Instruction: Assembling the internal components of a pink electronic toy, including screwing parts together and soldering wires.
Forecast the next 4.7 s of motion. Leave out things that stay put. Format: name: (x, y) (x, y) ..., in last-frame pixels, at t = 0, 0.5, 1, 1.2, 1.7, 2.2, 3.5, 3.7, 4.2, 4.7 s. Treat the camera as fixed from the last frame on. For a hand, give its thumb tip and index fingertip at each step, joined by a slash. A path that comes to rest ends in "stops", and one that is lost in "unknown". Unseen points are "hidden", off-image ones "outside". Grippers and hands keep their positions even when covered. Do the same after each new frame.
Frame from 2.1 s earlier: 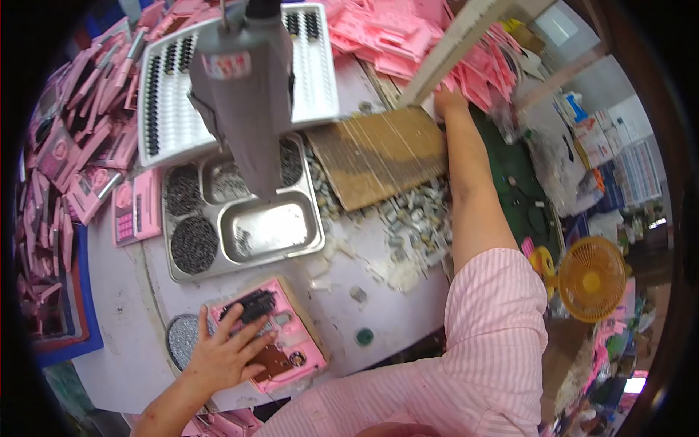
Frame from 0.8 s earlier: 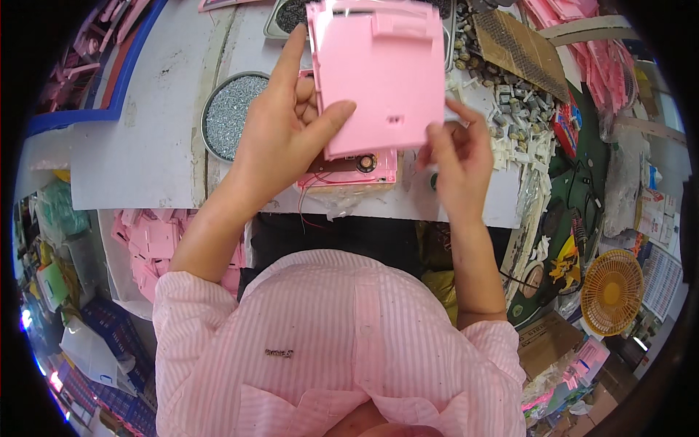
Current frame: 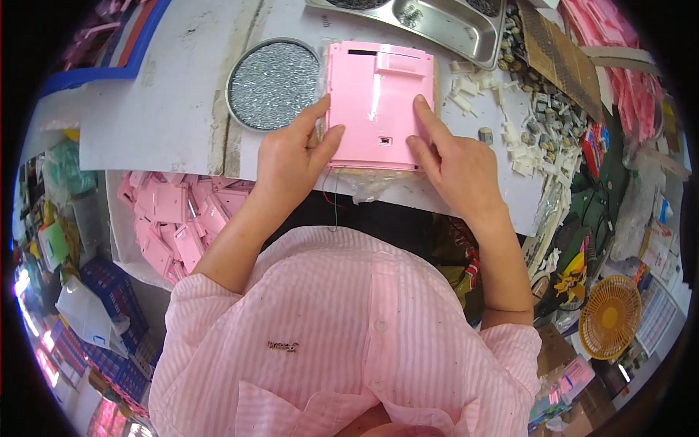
pink plastic back cover: (379, 106) (384, 90) (379, 88) (378, 88) (379, 101) stops
gray electric screwdriver: hidden hidden hidden hidden hidden (563, 121) (558, 181) (571, 144) (610, 217) (594, 227)
left hand: (336, 132)/(326, 98) (336, 179)/(332, 181) (337, 170)/(332, 176) (334, 196)/(328, 192) (295, 70)/(288, 73) (350, 133)/(349, 126) (281, 70)/(269, 73) (301, 105)/(296, 101) (396, 176)/(411, 167) (415, 181)/(420, 169)
right hand: (411, 142)/(419, 101) (340, 159)/(334, 145) (345, 156)/(336, 141) (345, 157)/(329, 138) unknown

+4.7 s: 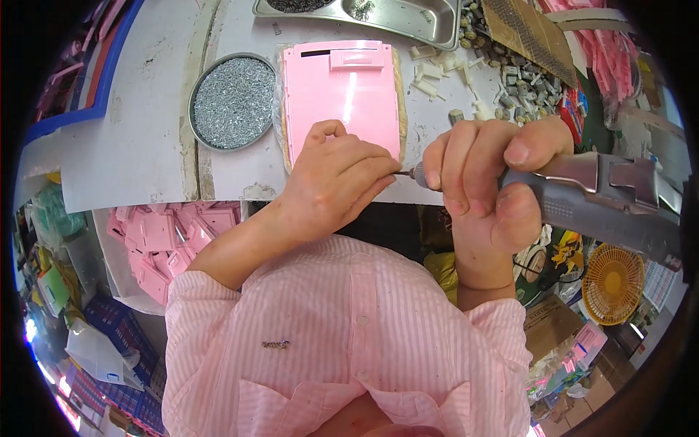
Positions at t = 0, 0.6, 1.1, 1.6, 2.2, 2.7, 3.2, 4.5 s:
gray electric screwdriver: (579, 202) (522, 80) (561, 99) outside outside outside outside outside
left hand: (387, 176)/(389, 164) (368, 126)/(364, 119) (379, 121)/(374, 112) (246, 102)/(240, 102) (316, 122)/(315, 115) (250, 106)/(245, 99) (264, 98)/(257, 92) (255, 94)/(242, 104)
right hand: (524, 199)/(523, 142) (418, 61)/(432, 43) (502, 88)/(499, 41) outside (364, 30)/outside outside outside (241, 59)/(243, 39)

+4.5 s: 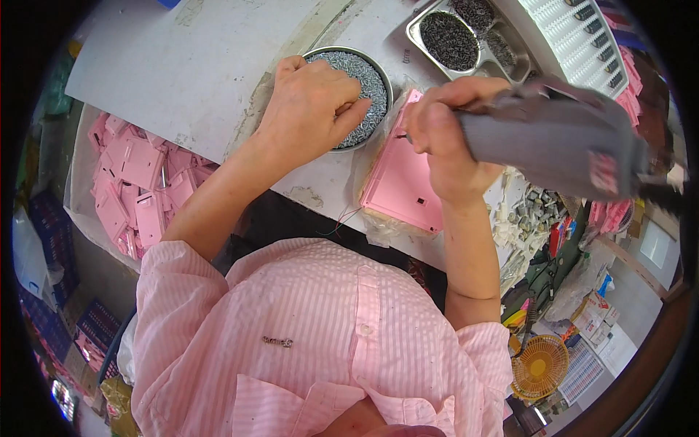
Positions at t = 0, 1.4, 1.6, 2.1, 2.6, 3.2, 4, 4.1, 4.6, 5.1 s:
pink plastic back cover: (404, 169) (404, 169) (404, 169) (404, 169) (404, 169) (426, 168) hidden hidden hidden hidden
gray electric screwdriver: (541, 140) (578, 211) (563, 171) (570, 185) (524, 275) (574, 311) (604, 248) (619, 229) stops
pink toy housing with circuit board: hidden hidden hidden hidden hidden outside outside outside (445, 186) (430, 169)
left hand: (362, 106)/(343, 107) (393, 169)/(384, 166) (355, 115)/(345, 117) (387, 156)/(388, 148) (344, 155)/(374, 113) (467, 152)/(476, 131) outside outside (402, 134)/(406, 117) (373, 209)/(378, 203)
right hand: (425, 101)/(445, 90) (538, 188)/(543, 135) (481, 119)/(494, 99) (489, 145)/(501, 112) (436, 254)/(461, 217) (531, 332)/(559, 286) (574, 261)/(617, 203) (573, 263)/(621, 275) (482, 192)/(462, 148) (453, 164)/(467, 161)

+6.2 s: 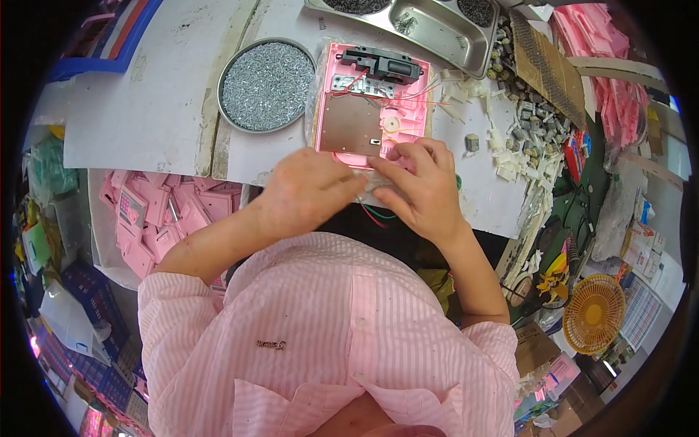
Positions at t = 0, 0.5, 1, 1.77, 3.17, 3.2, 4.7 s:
white plastic latch: hidden hidden hidden hidden (462, 112) (462, 112) (449, 184)
left hand: (349, 194)/(358, 183) (318, 217)/(317, 209) (325, 179)/(326, 167) (328, 179)/(327, 167) (316, 180)/(320, 165) (315, 180)/(320, 165) (400, 147)/(399, 153)
right hand: (376, 193)/(381, 161) (330, 176)/(332, 163) (499, 64)/(500, 55) unknown

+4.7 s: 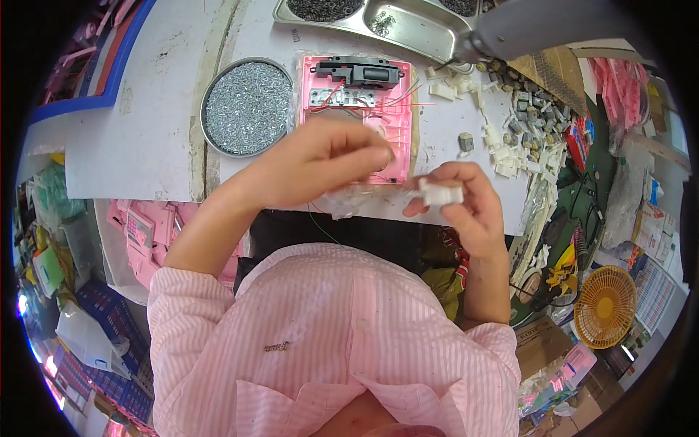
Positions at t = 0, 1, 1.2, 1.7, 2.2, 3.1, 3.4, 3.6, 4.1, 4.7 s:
white plastic latch: (439, 194) (389, 135) (387, 135) (388, 131) (390, 131) stops
small silver motor: hidden hidden hidden hidden (493, 101) (535, 128) (516, 166) (476, 185) (447, 186) (417, 183)
left hand: (384, 160)/(386, 165) (362, 158)/(369, 149) (366, 160)/(371, 149) (362, 157)/(372, 148) (431, 121)/(433, 100) (517, 51)/(507, 38) (514, 40)/(506, 37) (529, 88)/(528, 75) (387, 187)/(399, 179) (394, 195)/(397, 166)
right hand: (447, 208)/(433, 172) (404, 147)/(404, 127) (388, 144)/(387, 123) (497, 97)/(500, 87) (486, 115)/(500, 104) (526, 135)/(526, 109) (504, 175)/(509, 150) (467, 196)/(472, 172) (450, 194)/(448, 171) (412, 200)/(414, 161)

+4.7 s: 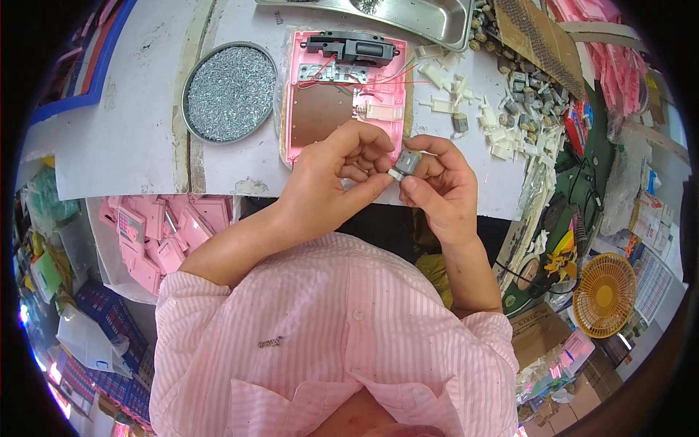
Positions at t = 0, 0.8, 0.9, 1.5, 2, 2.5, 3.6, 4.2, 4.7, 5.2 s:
small silver motor: (407, 163) (394, 184) (391, 185) (438, 155) (391, 80) stops
small white plastic gear: (394, 174) (377, 178) (374, 178) (422, 151) hidden hidden hidden hidden hidden hidden
black-handled soldering iron: (586, 239) (586, 239) (586, 239) (586, 239) (586, 239) (586, 239) (586, 239) (586, 239) (573, 294) (474, 163)
left hand: (384, 177)/(386, 147) (369, 185)/(367, 173) (365, 184)/(364, 173) (383, 92)/(385, 80) (333, 82)/(328, 75) (342, 77)/(336, 70) (349, 100)/(355, 62) (365, 98)/(369, 93) (375, 91)/(371, 82) (378, 91)/(377, 80)
right hand: (403, 182)/(405, 141) (385, 198)/(398, 174) (380, 201)/(395, 178) (434, 165)/(444, 144) (394, 92)/(402, 70) (394, 93)/(396, 75) (378, 122)/(380, 108) (562, 230)/(562, 230) (577, 303)/(577, 290) (448, 167)/(465, 157)

